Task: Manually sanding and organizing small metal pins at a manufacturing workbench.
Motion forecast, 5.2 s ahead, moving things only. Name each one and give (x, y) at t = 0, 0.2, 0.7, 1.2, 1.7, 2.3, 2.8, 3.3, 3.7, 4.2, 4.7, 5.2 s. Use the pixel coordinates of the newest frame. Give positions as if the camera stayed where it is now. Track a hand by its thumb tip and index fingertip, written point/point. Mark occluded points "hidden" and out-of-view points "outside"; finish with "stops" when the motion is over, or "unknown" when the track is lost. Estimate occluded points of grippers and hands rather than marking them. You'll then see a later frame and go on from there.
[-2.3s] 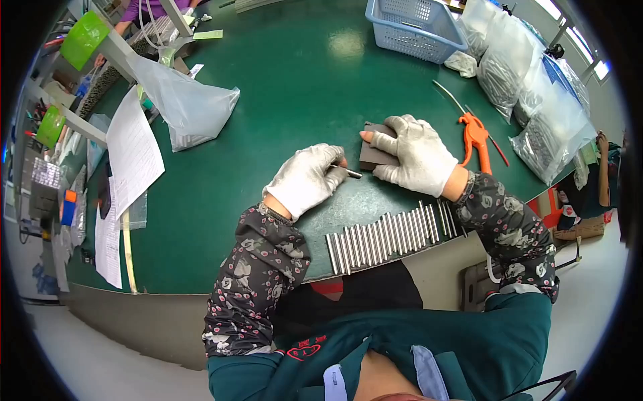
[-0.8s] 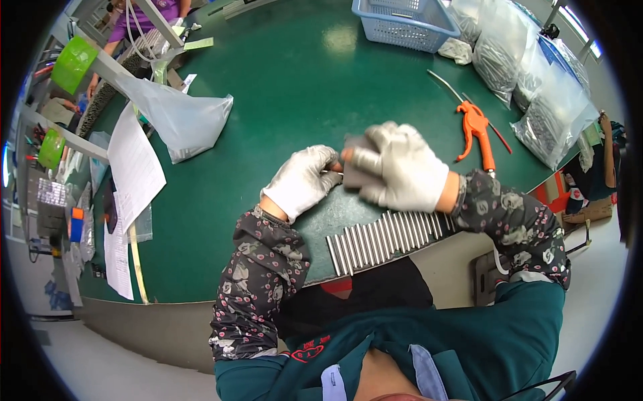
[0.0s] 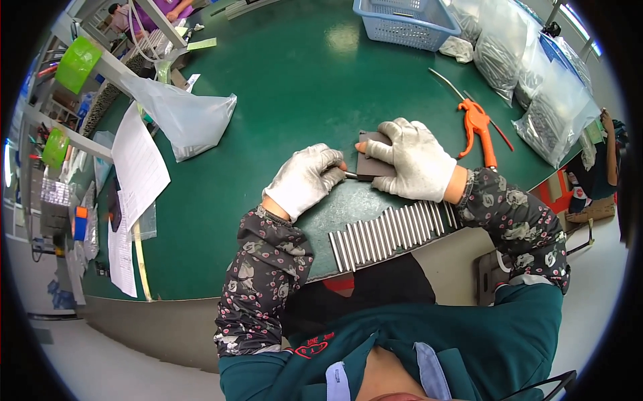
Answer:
brown sanding block: (377, 156) (368, 164) (362, 176) (364, 168) (378, 150) (377, 141) (366, 154) (375, 152) (379, 153) (375, 139) (383, 122) (409, 123)
single metal pin: (345, 173) (340, 173) (335, 171) (336, 171) (343, 177) (344, 179) (342, 180) (342, 177) (346, 179) (343, 181) (343, 178) (315, 198)
left hand: (339, 176)/(338, 161) (338, 178)/(338, 166) (339, 178)/(336, 168) (338, 175)/(335, 166) (339, 182)/(341, 165) (337, 182)/(337, 172) (337, 185)/(335, 174) (339, 182)/(339, 165) (339, 180)/(340, 168) (338, 187)/(336, 176) (339, 183)/(337, 172) (360, 180)/(354, 163)
right hand: (381, 180)/(366, 143) (375, 192)/(357, 154) (369, 193)/(352, 156) (367, 191)/(352, 160) (381, 177)/(368, 141) (378, 159)/(371, 130) (370, 180)/(360, 144) (380, 175)/(368, 140) (383, 174)/(370, 139) (376, 159)/(371, 130) (383, 143)/(378, 114) (369, 186)/(363, 168)

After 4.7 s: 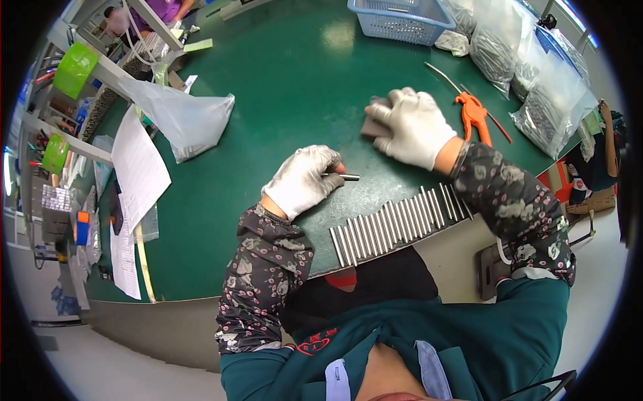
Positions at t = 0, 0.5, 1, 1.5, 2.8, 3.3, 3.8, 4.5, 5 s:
brown sanding block: (381, 119) (405, 120) stops
single metal pin: (343, 176) (316, 197) (286, 221) (315, 235) hidden hidden hidden hidden hidden
left hand: (339, 181)/(337, 171) (360, 178)/(353, 161) (283, 231)/(277, 221) (318, 248)/(309, 228) (350, 275)/(355, 220) (368, 275)/(371, 215) (376, 255)/(370, 201) (379, 248)/(376, 203) (374, 206)/(359, 163)
right hand: (382, 141)/(376, 112) (369, 183)/(362, 166) (482, 167)/(485, 164) (455, 204)/(451, 189) (420, 252)/(413, 198) (426, 248)/(422, 195) (411, 249)/(413, 185) (390, 259)/(389, 204) (375, 206)/(371, 200)

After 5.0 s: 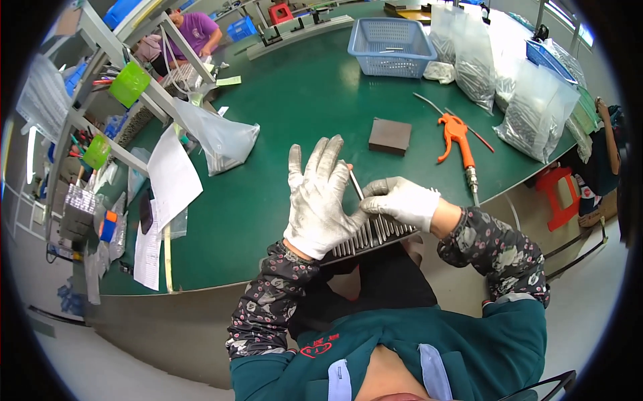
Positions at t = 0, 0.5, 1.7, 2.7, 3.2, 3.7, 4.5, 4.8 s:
brown sanding block: (390, 136) (390, 136) (363, 146) (373, 151) (360, 149) (365, 145) (383, 141) (383, 141)
single metal pin: (357, 185) (341, 173) (344, 182) (346, 183) (345, 185) (345, 186) (373, 226) hidden
left hand: (363, 203)/(348, 167) (324, 166)/(330, 162) (332, 172)/(333, 175) (334, 175)/(335, 176) (332, 173)/(337, 175) (332, 174)/(336, 175) (368, 210)/(366, 210) (340, 204)/(337, 184)
right hand: (363, 202)/(363, 201) (355, 186)/(352, 182) (370, 167)/(361, 135) (385, 171)/(371, 141) (368, 166)/(358, 139) (374, 163)/(363, 135) (440, 188)/(438, 155) (430, 225)/(432, 187)

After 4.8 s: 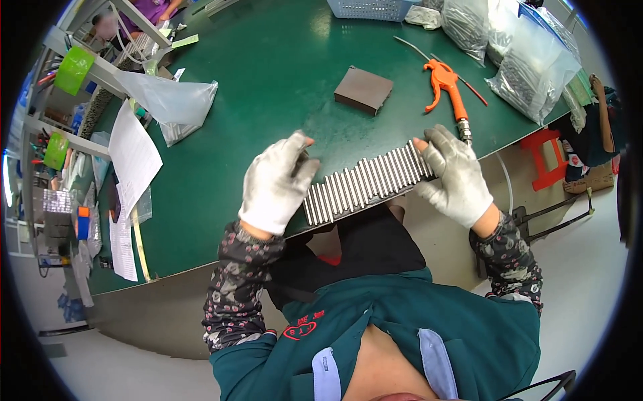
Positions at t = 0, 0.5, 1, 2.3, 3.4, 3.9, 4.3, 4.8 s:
bunch of metal pins: (367, 182) (369, 178) (368, 180) (340, 187) (319, 215) (294, 145) (302, 146) (301, 148)
left hand: (315, 165)/(310, 142) (352, 253)/(359, 195) (313, 218)/(284, 195) (334, 226)/(328, 201) (353, 230)/(348, 206) (326, 166)/(314, 134) (333, 162)/(311, 125) (290, 133)/(301, 128)
right hand: (421, 186)/(422, 143) (417, 201)/(416, 153) (417, 162)/(418, 124) (338, 206)/(333, 183) (316, 202)/(288, 185) (300, 165)/(286, 118) (306, 162)/(302, 124) (315, 158)/(304, 134)

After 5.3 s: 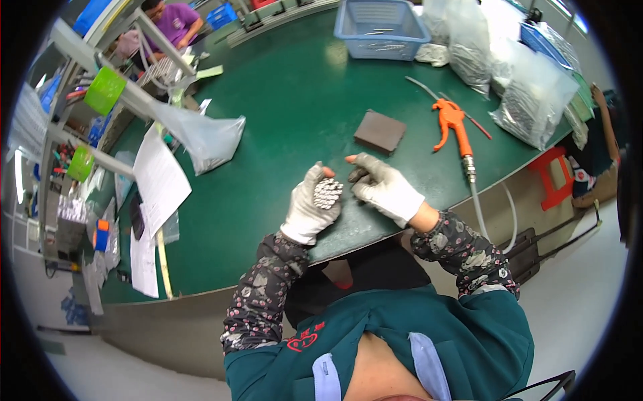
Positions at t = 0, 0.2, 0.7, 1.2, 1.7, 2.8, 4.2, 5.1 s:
orange air blow gun: (452, 118) (452, 118) (467, 100) (444, 283) (427, 282) (424, 280) (440, 243) (393, 141)
bunch of metal pins: (327, 193) (315, 197) (324, 291) (340, 308) (344, 310) (350, 312) (333, 306) (321, 204)
left hand: (338, 199)/(327, 164) (328, 203)/(314, 171) (347, 302)/(332, 271) (351, 314)/(342, 288) (352, 318)/(346, 290) (356, 323)/(351, 293) (345, 311)/(338, 293) (340, 215)/(322, 175)
right hand: (356, 188)/(348, 162) (389, 158)/(382, 140) (467, 126)/(472, 122) (445, 316)/(425, 306) (430, 292)/(442, 280) (431, 290)/(444, 276) (440, 259)/(438, 244) (361, 163)/(331, 184)

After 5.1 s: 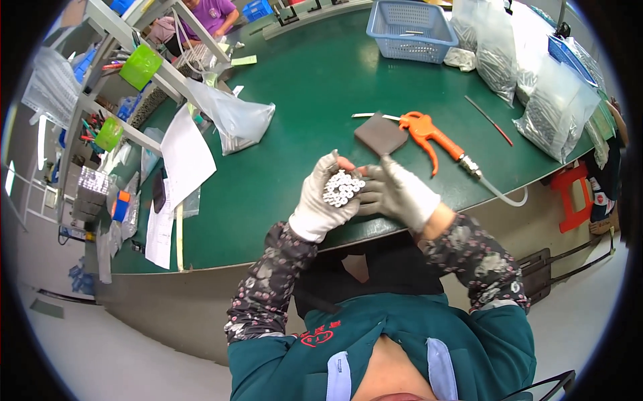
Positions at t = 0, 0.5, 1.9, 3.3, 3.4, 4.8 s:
bunch of metal pins: (342, 188) (342, 182) (339, 172) hidden hidden (285, 177)
left hand: (359, 202)/(346, 160) (360, 187)/(342, 151) (356, 185)/(332, 134) (344, 217)/(319, 174) (343, 217)/(317, 173) (281, 169)/(271, 155)
right hand: (384, 154)/(354, 173) (347, 161)/(332, 161) (345, 156)/(328, 163) (305, 216)/(308, 192) (305, 215)/(307, 193) (342, 151)/(320, 169)

